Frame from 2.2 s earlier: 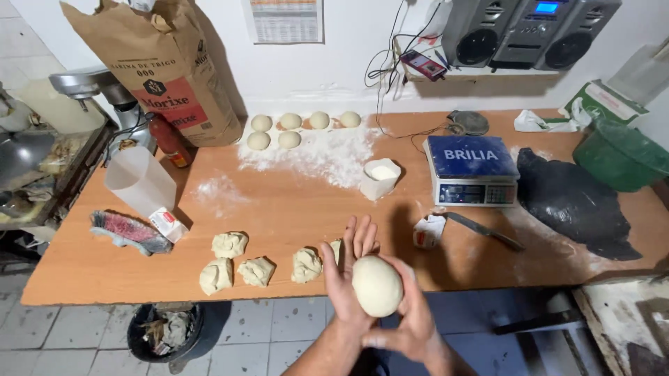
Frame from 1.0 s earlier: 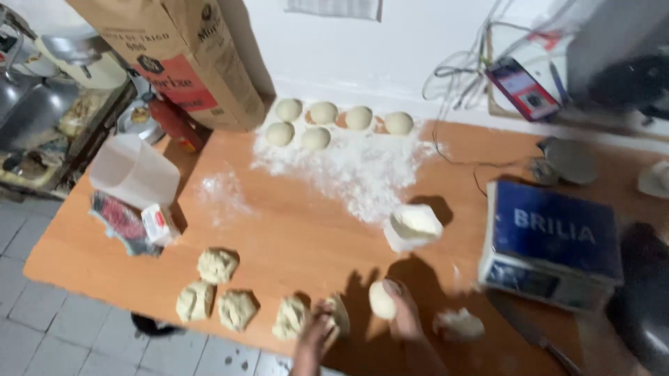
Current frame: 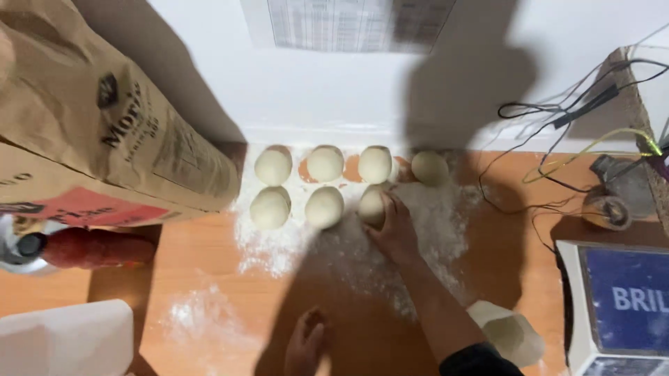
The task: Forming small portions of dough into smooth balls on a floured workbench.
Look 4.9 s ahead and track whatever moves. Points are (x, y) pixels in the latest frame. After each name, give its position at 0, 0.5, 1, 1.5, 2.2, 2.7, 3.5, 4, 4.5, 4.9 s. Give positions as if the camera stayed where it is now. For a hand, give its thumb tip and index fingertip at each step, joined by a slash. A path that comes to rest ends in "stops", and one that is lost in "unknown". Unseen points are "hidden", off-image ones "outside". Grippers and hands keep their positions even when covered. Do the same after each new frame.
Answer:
left hand: (319, 323)/(318, 306) (323, 361)/(321, 342) outside outside outside outside outside outside outside outside
right hand: (363, 222)/(383, 188) outside/(385, 374) outside outside outside outside outside outside outside outside

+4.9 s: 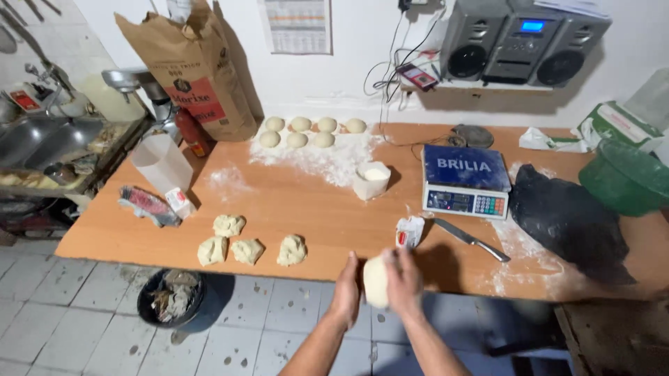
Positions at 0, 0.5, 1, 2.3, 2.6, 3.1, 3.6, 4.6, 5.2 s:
pale dough portion: (377, 281) (359, 290) (354, 283) (394, 239) (387, 247) (361, 257) (356, 273) (382, 266) (426, 260)
left hand: (350, 253)/(376, 259) (335, 263)/(348, 266) (317, 262)/(326, 249) (357, 210)/(385, 194) (342, 215)/(367, 192) (322, 221)/(360, 200) (313, 250)/(350, 228) (349, 230)/(385, 214) (388, 232)/(415, 211)
right hand: (384, 249)/(384, 250) (368, 259)/(371, 264) (366, 271)/(361, 266) (382, 264)/(407, 209) (375, 275)/(396, 219) (346, 291)/(371, 230) (327, 302)/(353, 245) (366, 298)/(390, 236) (414, 291)/(425, 228)

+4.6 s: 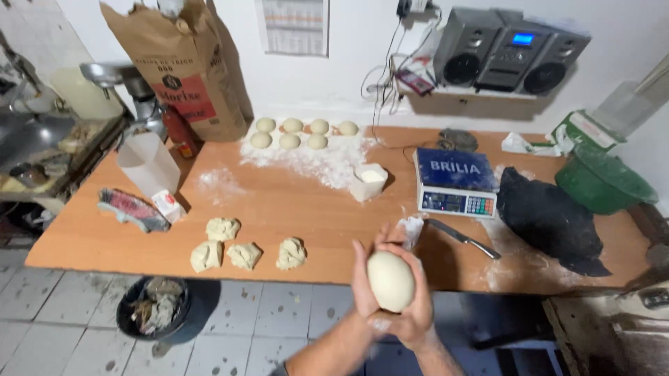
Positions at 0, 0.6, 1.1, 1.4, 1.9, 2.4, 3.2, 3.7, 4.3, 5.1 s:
pale dough portion: (390, 281) (450, 268) (455, 260) (427, 260) (346, 265) (300, 270) (349, 213) (351, 218) (353, 148) (348, 152)
pale dough portion: (291, 253) (291, 253) (291, 253) (291, 253) (291, 253) (291, 253) (291, 253) (291, 253) (292, 261) (295, 271)
left hand: (354, 243)/(389, 226) (394, 245)/(419, 223) (383, 241)/(412, 219) (362, 237)/(396, 215) (295, 227)/(335, 200) (277, 239)/(322, 221) (294, 210)/(295, 203) (300, 294)/(301, 295) (298, 303)/(296, 301) (293, 286)/(282, 283)
right hand: (378, 317)/(398, 250) (426, 307)/(431, 240) (427, 288)/(427, 229) (403, 290)/(408, 229) (345, 312)/(359, 241) (307, 309)/(326, 242) (337, 239)/(359, 218) (342, 243)/(347, 224) (352, 171)/(357, 152) (293, 301)/(300, 280)

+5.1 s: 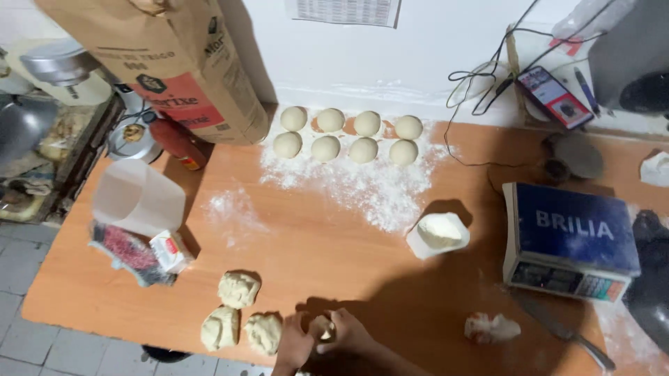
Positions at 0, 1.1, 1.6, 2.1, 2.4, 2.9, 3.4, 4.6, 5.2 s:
pale dough portion: (323, 330) outside outside outside outside outside outside outside outside
left hand: (319, 322)/(306, 311) (353, 340)/(355, 337) outside/(429, 370) outside outside outside outside (422, 350)/(429, 344) (384, 359)/(400, 361)
right hand: (320, 348)/(327, 311) (399, 360)/(403, 344) (470, 370)/(452, 367) outside/(452, 374) outside outside outside (467, 345)/(459, 328) (426, 364)/(432, 339)

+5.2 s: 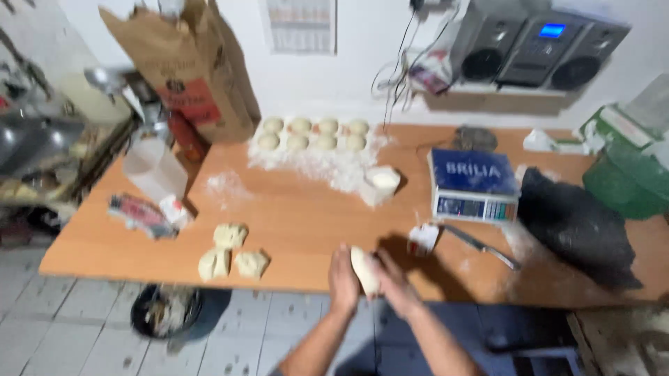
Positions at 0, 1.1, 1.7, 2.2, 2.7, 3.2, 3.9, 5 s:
pale dough portion: (365, 270) (378, 284) (400, 259) (391, 246) (382, 250) (386, 252) (332, 298) (367, 214)
left hand: (342, 247)/(356, 255) (345, 272)/(380, 264) (350, 237)/(392, 217) (340, 205)/(381, 183) (345, 215)/(394, 196) (331, 241)/(374, 214) (281, 246)/(332, 222) (325, 188)/(365, 177)
right hand: (374, 251)/(381, 242) (332, 310)/(374, 263) (362, 288)/(397, 226) (389, 277)/(409, 219) (374, 287)/(396, 220) (355, 286)/(378, 229) (293, 361)/(334, 275) (338, 234)/(356, 181)

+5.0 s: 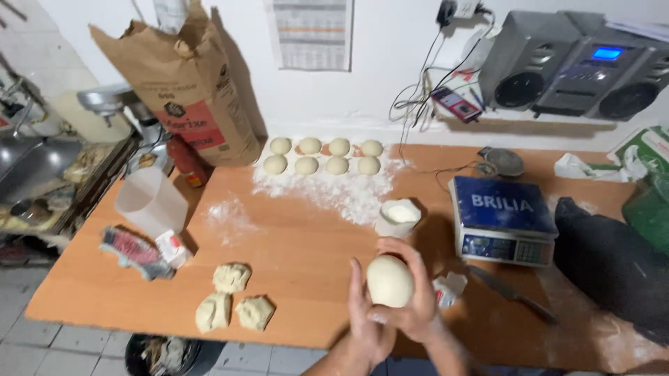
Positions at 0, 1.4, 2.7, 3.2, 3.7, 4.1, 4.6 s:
pale dough portion: (389, 281) (364, 240) (241, 150) (255, 224) (267, 206) stops
pale dough portion: (231, 277) (231, 277) (231, 277) (231, 277) (234, 278) (186, 304) (296, 343)
left hand: (343, 256)/(389, 239) (308, 217)/(347, 192) (180, 195)/(203, 188) (186, 353)/(195, 349) (202, 342)/(214, 334) (198, 309)/(224, 296) (295, 320)/(307, 315)
right hand: (359, 321)/(379, 251) (356, 273)/(364, 212) (234, 166)/(255, 137) (248, 250)/(269, 213) (246, 299)/(254, 280) (213, 339)/(210, 318) (312, 321)/(317, 315)

